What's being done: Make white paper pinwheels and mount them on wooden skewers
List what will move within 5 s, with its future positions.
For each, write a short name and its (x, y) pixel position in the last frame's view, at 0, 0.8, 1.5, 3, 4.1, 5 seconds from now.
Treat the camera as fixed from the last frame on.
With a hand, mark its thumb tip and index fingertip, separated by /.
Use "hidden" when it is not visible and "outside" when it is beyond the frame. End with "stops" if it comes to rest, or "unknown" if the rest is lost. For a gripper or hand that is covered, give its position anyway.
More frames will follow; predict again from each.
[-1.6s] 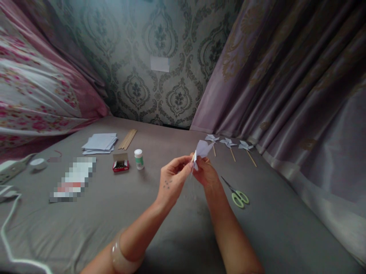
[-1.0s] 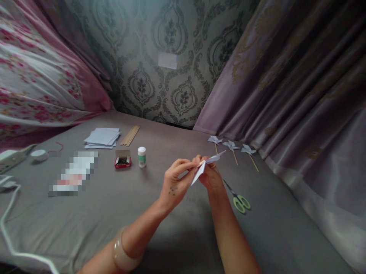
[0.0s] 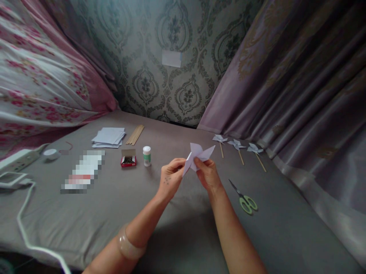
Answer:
white paper pinwheel on a wooden skewer: (196, 158) (194, 153) (191, 153) (186, 177) stops
left hand: (192, 166)/(193, 164) (189, 164)/(188, 161) (189, 162)/(187, 159) (180, 177)/(181, 175) (181, 171)/(180, 171) (190, 183)/(189, 172)
right hand: (194, 159)/(193, 157) (192, 154)/(191, 153) (196, 151)/(191, 152) (193, 174)/(188, 172) (199, 174)/(194, 167) (197, 181)/(192, 182)

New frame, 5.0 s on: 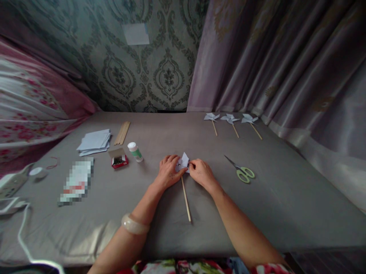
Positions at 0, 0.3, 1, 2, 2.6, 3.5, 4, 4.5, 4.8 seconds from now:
white paper pinwheel on a wooden skewer: (182, 164) (182, 165) (181, 165) (180, 166) (175, 160) (165, 147) (166, 145) (166, 146) (168, 147)
left hand: (185, 169)/(182, 158) (185, 169)/(182, 159) (182, 171)/(180, 158) (174, 167)/(173, 165) (168, 159)/(169, 157) (158, 154)/(159, 150) (162, 155)/(164, 154) (164, 158)/(167, 154) (165, 157)/(168, 156)
right hand: (191, 165)/(187, 167) (190, 165)/(186, 167) (183, 171)/(185, 164) (182, 169)/(186, 161) (182, 166)/(187, 171) (163, 178)/(165, 182) (165, 176)/(167, 180) (168, 150)/(167, 151) (169, 151)/(168, 150)

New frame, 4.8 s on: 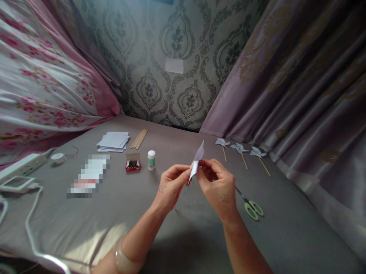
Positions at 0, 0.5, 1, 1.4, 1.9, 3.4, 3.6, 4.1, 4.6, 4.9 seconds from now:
white paper pinwheel on a wooden skewer: (196, 164) (199, 162) (202, 160) (202, 160) (203, 160) (206, 152) (209, 154) (209, 156) (208, 158) (208, 158)
left hand: (192, 172)/(193, 171) (195, 174)/(196, 170) (196, 175)/(197, 165) (196, 174)/(199, 166) (196, 174)/(198, 165) (200, 175)/(201, 176) (202, 177)/(202, 176) (201, 177)/(201, 177) stops
right hand: (196, 167)/(195, 166) (198, 166)/(199, 167) (200, 165)/(200, 164) (200, 167)/(200, 165) (199, 167)/(200, 165) (231, 154)/(235, 140) (223, 156)/(221, 144) (208, 160)/(215, 145) (202, 163)/(208, 148) (203, 163)/(209, 150)

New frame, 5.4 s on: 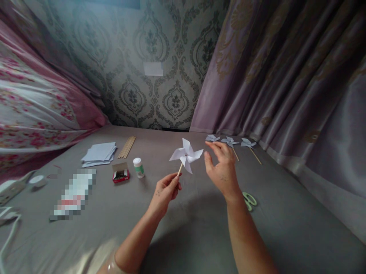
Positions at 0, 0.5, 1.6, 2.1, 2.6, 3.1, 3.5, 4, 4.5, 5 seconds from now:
white paper pinwheel on a wooden skewer: (186, 155) (189, 154) (183, 151) (174, 148) (172, 150) (174, 148) (196, 134) stops
left hand: (182, 176)/(183, 176) (184, 178)/(184, 177) (181, 175)/(181, 174) (176, 171)/(177, 170) (178, 171)/(178, 171) (175, 167)/(173, 168) (174, 169)/(173, 170) stops
right hand: (206, 153)/(204, 143) (209, 160)/(201, 148) (194, 174)/(186, 167) (184, 188)/(183, 195) (180, 189)/(178, 192) (182, 182)/(180, 182) (195, 155)/(196, 156) (197, 150)/(200, 149) (196, 150)/(200, 149) unknown

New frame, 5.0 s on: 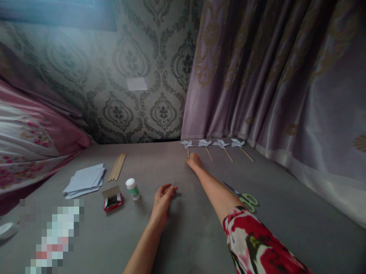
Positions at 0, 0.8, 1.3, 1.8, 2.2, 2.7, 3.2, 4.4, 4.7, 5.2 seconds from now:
white square paper sheet: (85, 179) (85, 179) (85, 179) (85, 179) (85, 179) (85, 179) (85, 179) (94, 177) (94, 178) (91, 178)
left hand: (174, 185)/(172, 184) (175, 185)/(171, 185) (175, 187)/(174, 186) (179, 197)/(184, 194) (188, 222)/(194, 216) (72, 187)/(76, 183) (87, 183)/(91, 180) (101, 178)/(88, 178) (99, 178)/(93, 178) (91, 177)/(87, 177)

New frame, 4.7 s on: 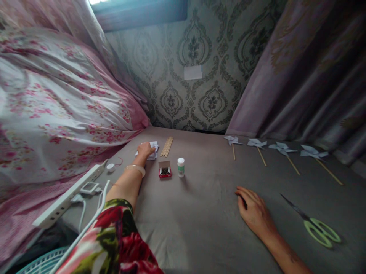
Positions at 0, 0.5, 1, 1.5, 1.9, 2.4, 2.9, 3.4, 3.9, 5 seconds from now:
white square paper sheet: (152, 148) (150, 148) (158, 143) (173, 133) (219, 167) (236, 190) (238, 194) (238, 189) (235, 185) (211, 170)
right hand: (240, 198)/(234, 193) (241, 197)/(234, 193) (240, 197)/(234, 193) (241, 196)/(234, 192) (243, 192)/(242, 181) (247, 193)/(244, 195) (246, 193)/(243, 200) (254, 189)/(247, 187) (243, 194)/(239, 200) (312, 227)/(332, 241)

